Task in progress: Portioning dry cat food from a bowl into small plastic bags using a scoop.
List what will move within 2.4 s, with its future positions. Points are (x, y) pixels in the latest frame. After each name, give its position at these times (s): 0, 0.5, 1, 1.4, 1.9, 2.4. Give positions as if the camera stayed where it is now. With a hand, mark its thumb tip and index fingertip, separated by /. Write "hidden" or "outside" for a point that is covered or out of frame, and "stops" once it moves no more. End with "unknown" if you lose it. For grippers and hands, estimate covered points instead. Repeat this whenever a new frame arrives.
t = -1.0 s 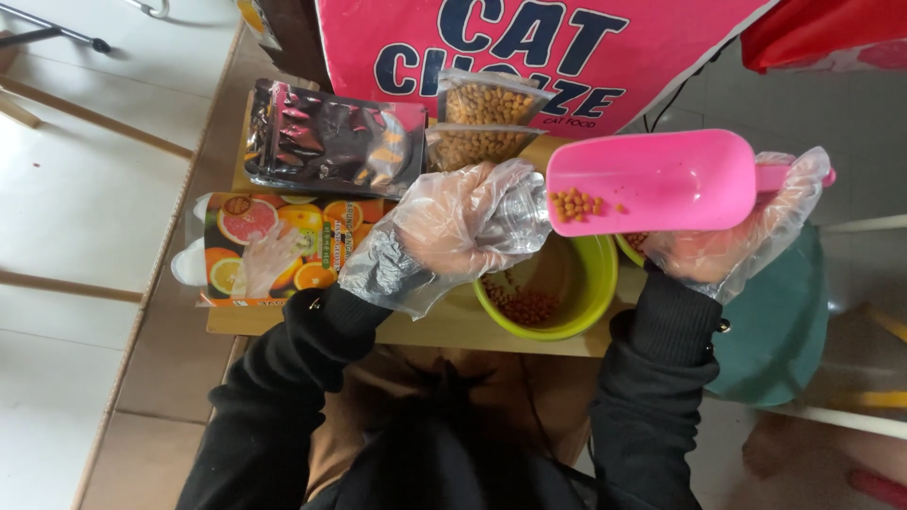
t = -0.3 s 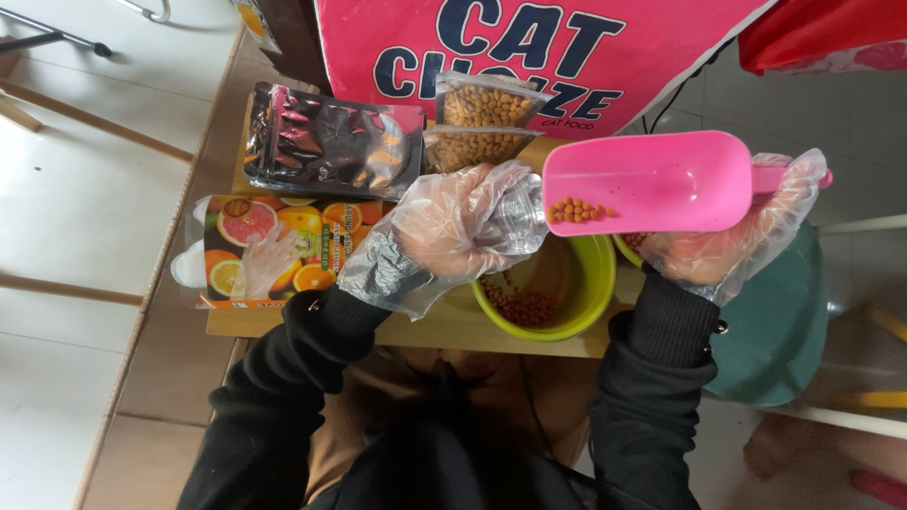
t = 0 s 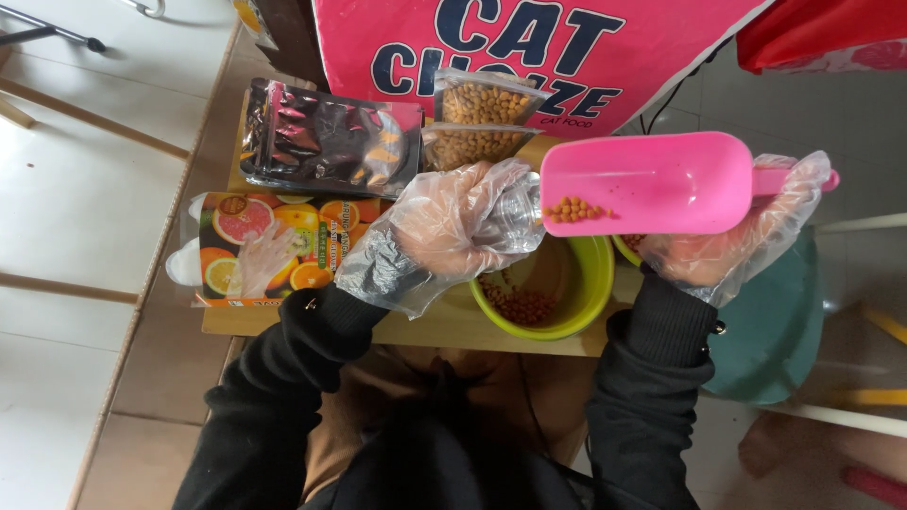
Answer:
pink plastic scoop: (660, 184) (669, 188) (673, 202) (681, 203) (686, 217) (666, 214)
right hand: (728, 198)/(794, 175) (812, 191)/(832, 162) (694, 194)/(843, 203) (740, 240)/(841, 229) (722, 204)/(809, 260) (847, 105)/(852, 87)

